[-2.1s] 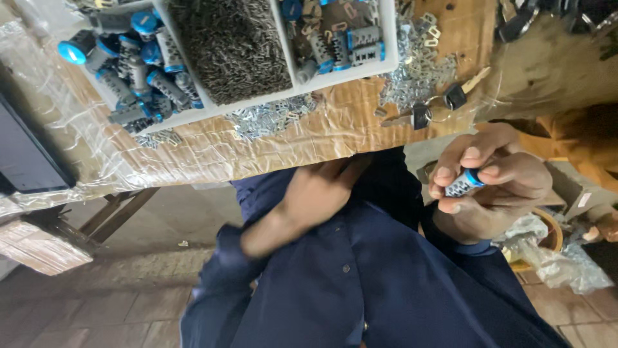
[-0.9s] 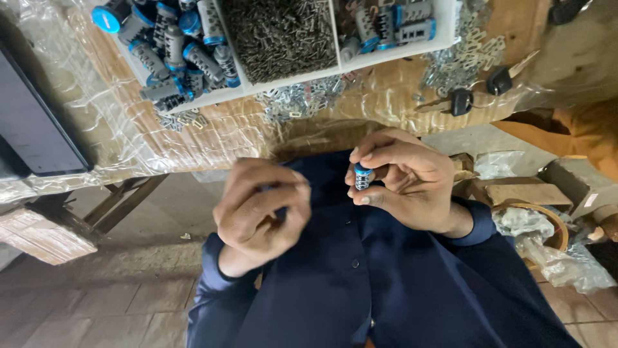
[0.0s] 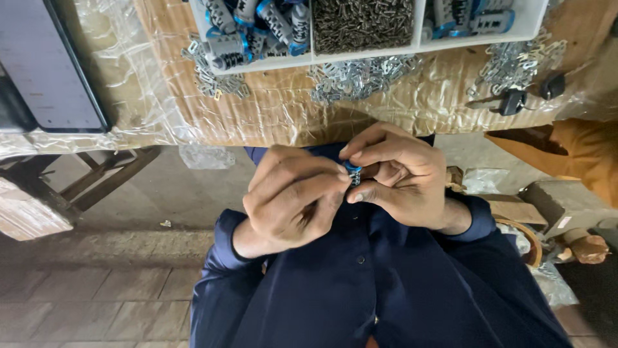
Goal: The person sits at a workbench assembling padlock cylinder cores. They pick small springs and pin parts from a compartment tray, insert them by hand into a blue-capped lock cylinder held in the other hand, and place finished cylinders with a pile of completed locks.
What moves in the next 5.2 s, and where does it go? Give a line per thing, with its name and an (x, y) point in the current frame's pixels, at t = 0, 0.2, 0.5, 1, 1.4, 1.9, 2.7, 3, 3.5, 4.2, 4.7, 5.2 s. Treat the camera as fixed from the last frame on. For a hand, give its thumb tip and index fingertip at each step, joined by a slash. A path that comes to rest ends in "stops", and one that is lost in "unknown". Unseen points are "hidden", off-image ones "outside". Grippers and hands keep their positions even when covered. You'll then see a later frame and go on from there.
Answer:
blue-capped lock cylinder: (353, 173) (366, 172) (343, 193) (351, 180) (368, 187) (387, 163) (400, 184) (455, 190) (415, 175) (336, 199) (355, 181) (353, 178)
left hand: (337, 177)/(333, 179) (355, 169)/(354, 167) (329, 198)/(328, 190) (293, 141)/(258, 109) (275, 146)/(282, 145) (320, 153)/(329, 152) (350, 169)/(364, 155) (417, 139)/(447, 113) (379, 172)/(388, 172) (334, 211)/(327, 187) (266, 135)/(246, 99) (280, 149)/(269, 126)
right hand: (356, 194)/(359, 160) (363, 191)/(371, 160) (347, 212)/(341, 183) (353, 201)/(349, 166) (371, 204)/(372, 175) (382, 184)/(391, 148) (399, 205)/(404, 174) (444, 209)/(463, 178) (413, 196)/(424, 161) (346, 220)/(332, 189) (359, 202)/(355, 164) (355, 199)/(352, 165)

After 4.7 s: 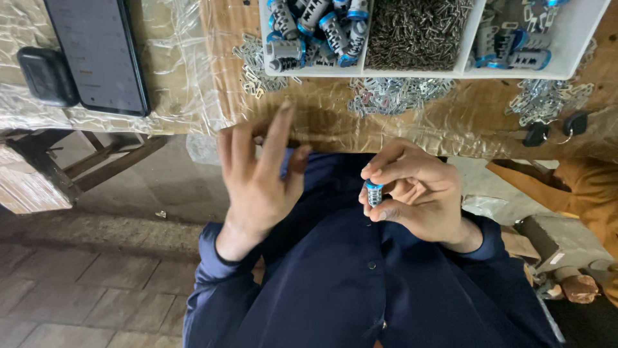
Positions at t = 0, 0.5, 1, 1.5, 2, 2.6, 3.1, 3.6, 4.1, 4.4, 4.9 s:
blue-capped lock cylinder: (374, 192) (372, 189) (383, 189) (388, 183) (363, 202) (379, 201) (394, 181) (379, 186) (361, 204) (379, 207) (353, 226)
left hand: (293, 138)/(282, 102) (303, 153)/(298, 130) (299, 152)/(298, 149) (381, 194)/(385, 192) (348, 187)/(342, 167) (318, 147)/(303, 106) (351, 179)/(355, 176) (370, 197)/(375, 190) (363, 220)/(354, 204) (374, 227)/(383, 218) (351, 235)/(358, 214)
right hand: (374, 212)/(376, 176) (371, 209)/(373, 176) (380, 207)/(385, 174) (385, 208)/(394, 172) (365, 224)/(367, 194) (380, 218)/(384, 187) (392, 203)/(402, 166) (377, 207)/(386, 174) (370, 227)/(367, 191) (383, 234)/(379, 196) (361, 242)/(352, 215)

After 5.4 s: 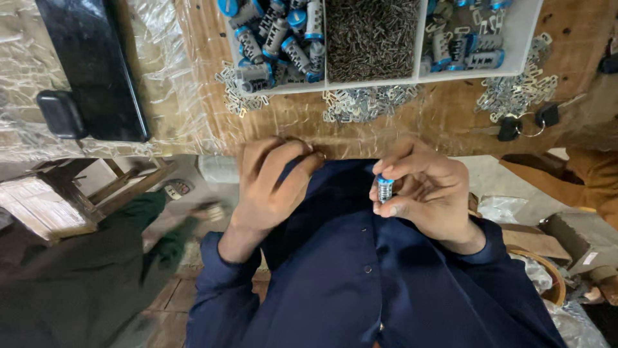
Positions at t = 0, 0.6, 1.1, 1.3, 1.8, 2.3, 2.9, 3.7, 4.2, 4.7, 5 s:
blue-capped lock cylinder: (384, 189) (369, 181) (381, 190) (390, 185) (427, 195) (435, 193) (492, 156) (403, 207) hidden hidden hidden
pair of black-headed keys on a ring: (528, 123) (528, 123) (528, 123) (528, 123) (528, 123) (528, 123) (477, 167) (407, 224) hidden hidden hidden
left hand: (317, 161)/(314, 149) (356, 187)/(366, 186) (369, 204)/(400, 202) (375, 204)/(406, 201) (423, 215)/(439, 214) (444, 213)/(465, 181) (444, 157)/(456, 136) (382, 220)/(408, 218) (286, 65)/(288, 25) (290, 62)/(295, 27) (347, 61)/(373, 7)
right hand: (382, 206)/(386, 173) (366, 203)/(372, 169) (383, 211)/(385, 181) (388, 211)/(392, 177) (427, 221)/(426, 186) (436, 218)/(437, 187) (492, 161)/(503, 145) (390, 210)/(392, 190) (421, 146)/(439, 131) (396, 40)/(416, 18) (431, 58)/(423, 46)

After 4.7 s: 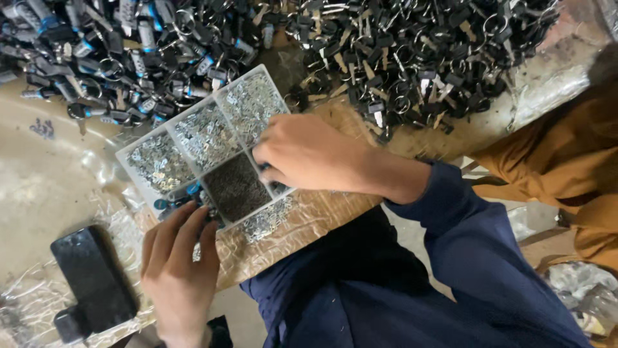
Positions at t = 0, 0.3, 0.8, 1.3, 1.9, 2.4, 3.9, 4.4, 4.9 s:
blue-capped lock cylinder: hidden hidden (293, 175) (240, 168) (242, 148) (253, 157) (249, 182) (248, 185) (250, 175)
left hand: (207, 225)/(199, 208) (232, 212)/(226, 187) (243, 191)/(235, 183) (240, 181)/(232, 173) (239, 184)/(233, 171) (245, 178)/(233, 172) (242, 191)/(231, 187) (242, 193)/(225, 187) (246, 190)/(225, 186)
right hand: (269, 182)/(274, 167) (296, 180)/(288, 176) (292, 165)/(285, 165) (248, 162)/(225, 164) (250, 148)/(236, 141) (260, 157)/(245, 144) (257, 190)/(247, 179) (253, 190)/(243, 178) (256, 187)/(242, 184)

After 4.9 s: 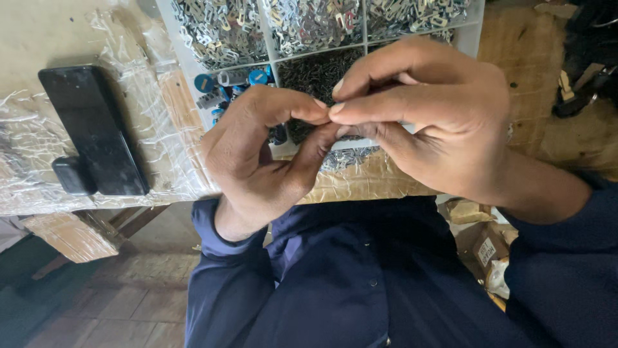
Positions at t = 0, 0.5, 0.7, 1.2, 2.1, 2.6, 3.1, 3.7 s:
blue-capped lock cylinder: (355, 92) (362, 77) (359, 93) (359, 91) (360, 109) (365, 75) (359, 101) (361, 107)
left hand: (339, 114)/(317, 99) (348, 101)/(333, 89) (349, 112)/(331, 99) (347, 94)/(327, 84) (355, 123)/(331, 110) (345, 93)/(328, 85) (348, 116)/(331, 106) (349, 123)/(329, 110)
right hand: (352, 111)/(343, 105) (368, 104)/(372, 53) (359, 111)/(363, 63) (360, 102)/(368, 65) (351, 127)/(365, 97) (367, 99)/(376, 53) (358, 122)/(372, 82) (357, 125)/(377, 91)

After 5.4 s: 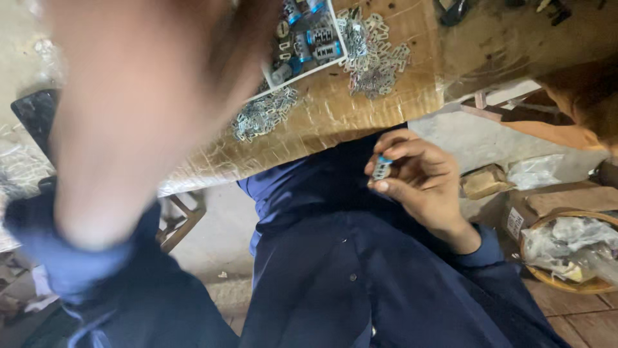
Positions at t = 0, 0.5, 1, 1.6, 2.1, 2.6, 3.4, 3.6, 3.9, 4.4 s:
blue-capped lock cylinder: (382, 168) (491, 98) (412, 147) (354, 177) (352, 183) (325, 176) (287, 194) (294, 199) (301, 190) (329, 174)
right hand: (379, 184)/(390, 157) (467, 119)/(514, 75) (406, 166)/(420, 127) (354, 200)/(355, 174) (352, 199)/(351, 172) (330, 193)/(325, 161) (296, 209)/(282, 184) (300, 213)/(287, 187) (310, 205)/(300, 176) (333, 193)/(328, 165)

